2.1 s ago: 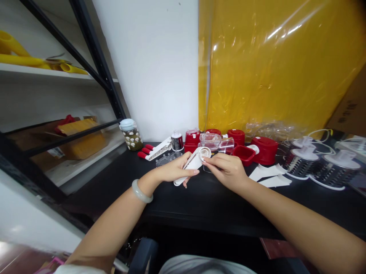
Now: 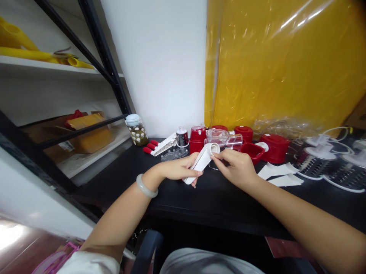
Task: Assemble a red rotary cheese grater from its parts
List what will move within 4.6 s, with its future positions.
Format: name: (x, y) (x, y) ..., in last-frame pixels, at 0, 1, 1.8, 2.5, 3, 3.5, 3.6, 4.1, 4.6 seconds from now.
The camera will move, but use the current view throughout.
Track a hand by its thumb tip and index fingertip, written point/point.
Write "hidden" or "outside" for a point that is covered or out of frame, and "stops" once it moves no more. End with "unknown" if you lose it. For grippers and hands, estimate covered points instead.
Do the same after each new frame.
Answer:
left hand: (204, 175)/(205, 166) (199, 175)/(206, 159) (200, 182)/(205, 173) (209, 169)/(205, 169) (208, 170)/(207, 166) (207, 166)/(204, 167) (207, 164)/(203, 167) (206, 161)/(201, 164) (207, 161)/(203, 161)
right hand: (215, 158)/(216, 161) (211, 163)/(215, 157) (208, 168)/(208, 154) (207, 169)/(207, 150) (207, 169)/(207, 151) (208, 168)/(209, 145) (209, 166)/(210, 146) (214, 160)/(212, 162) (214, 162)/(215, 165)

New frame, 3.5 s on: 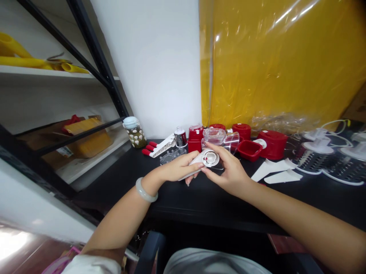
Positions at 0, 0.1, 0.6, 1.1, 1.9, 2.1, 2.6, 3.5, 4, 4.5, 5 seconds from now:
left hand: (205, 166)/(202, 167) (205, 164)/(201, 167) (203, 161)/(199, 164) (204, 161)/(201, 161) (206, 161)/(202, 163) (207, 162)/(204, 162) (201, 156)/(207, 162) (203, 157)/(203, 163) (204, 160)/(203, 165) (205, 164)/(201, 168) (205, 165)/(200, 170)
right hand: (205, 168)/(205, 145) (207, 166)/(207, 146) (211, 160)/(210, 162) (212, 161)/(213, 165) (207, 163)/(208, 144) (207, 162)/(208, 144) (204, 168)/(204, 144) (205, 166)/(204, 145) (208, 162)/(209, 144) (206, 165)/(205, 152) (205, 167)/(206, 152)

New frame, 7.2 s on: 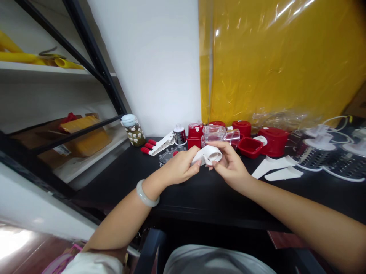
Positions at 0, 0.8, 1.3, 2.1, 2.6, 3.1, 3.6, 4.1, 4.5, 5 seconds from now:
left hand: (203, 162)/(197, 163) (207, 161)/(205, 160) (205, 173)/(206, 165) (198, 165)/(200, 150) (197, 160)/(196, 149) (202, 165)/(203, 157) (203, 164)/(207, 153) (199, 162)/(202, 152) (210, 156)/(207, 164) (215, 158)/(211, 158)
right hand: (209, 162)/(210, 146) (210, 159)/(211, 145) (207, 163)/(209, 150) (222, 142)/(223, 146) (210, 161)/(213, 143) (215, 158)/(210, 154) (211, 161)/(213, 151) (216, 157)/(213, 155) (217, 161)/(211, 160) (218, 158)/(220, 157)

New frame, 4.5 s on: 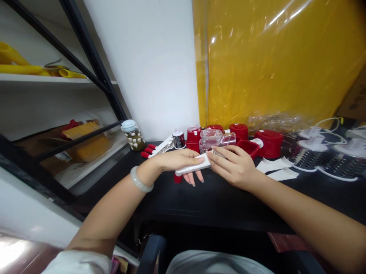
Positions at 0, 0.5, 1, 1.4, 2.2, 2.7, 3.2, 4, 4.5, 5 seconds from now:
white crank handle with cover plate and red grip: (197, 164) (202, 162) (203, 161) (206, 159) (202, 159) (201, 165) (202, 162) (206, 165) stops
left hand: (207, 159)/(205, 167) (211, 161)/(209, 161) (212, 162)/(205, 162) (214, 164)/(207, 165) (208, 156)/(205, 166) (209, 158)/(206, 160) (209, 156)/(206, 156) (213, 160)/(213, 155) (210, 168)/(214, 154) (209, 169)/(213, 160)
right hand: (214, 164)/(208, 164) (215, 162)/(216, 160) (209, 164)/(212, 146) (210, 160)/(212, 150) (211, 156)/(216, 152) (211, 156)/(214, 156) (213, 154)/(216, 155) (219, 157)/(219, 158) (216, 167)/(223, 156) (222, 162)/(216, 165)

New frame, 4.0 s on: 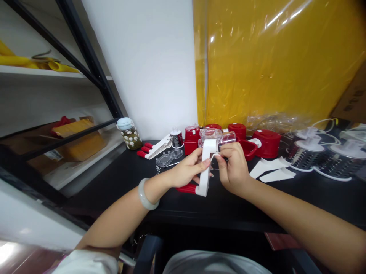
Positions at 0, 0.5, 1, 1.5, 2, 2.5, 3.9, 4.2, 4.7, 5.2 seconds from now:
white crank handle with cover plate and red grip: (205, 165) (205, 164) (205, 166) (204, 168) (203, 167) (204, 162) (204, 161) (204, 162) (202, 158) (207, 160)
left hand: (212, 160)/(212, 154) (209, 168)/(214, 154) (208, 169)/(212, 160) (206, 165)/(212, 158) (207, 164)/(212, 158) (210, 162)/(210, 153) (213, 177)/(203, 158) (212, 175)/(203, 159) (208, 176)/(203, 152) (209, 178)/(207, 157)
right hand: (219, 156)/(219, 158) (216, 167)/(223, 156) (221, 162)/(216, 165) (223, 161)/(215, 166) (221, 159)/(215, 162) (221, 157)/(226, 154) (207, 171)/(204, 152) (207, 170)/(205, 153) (203, 172)/(202, 160) (205, 178)/(200, 158)

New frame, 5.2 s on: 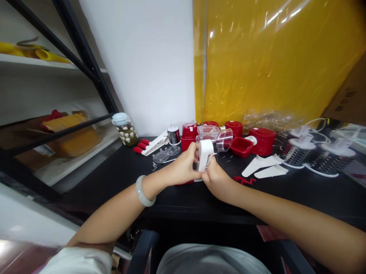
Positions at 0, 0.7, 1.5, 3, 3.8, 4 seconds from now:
left hand: (205, 174)/(203, 154) (204, 167)/(199, 147) (209, 172)/(201, 144) (209, 170)/(208, 162) (209, 171)/(204, 157) (209, 171)/(204, 157)
right hand: (201, 174)/(197, 154) (204, 167)/(200, 156) (205, 160)/(203, 143) unknown

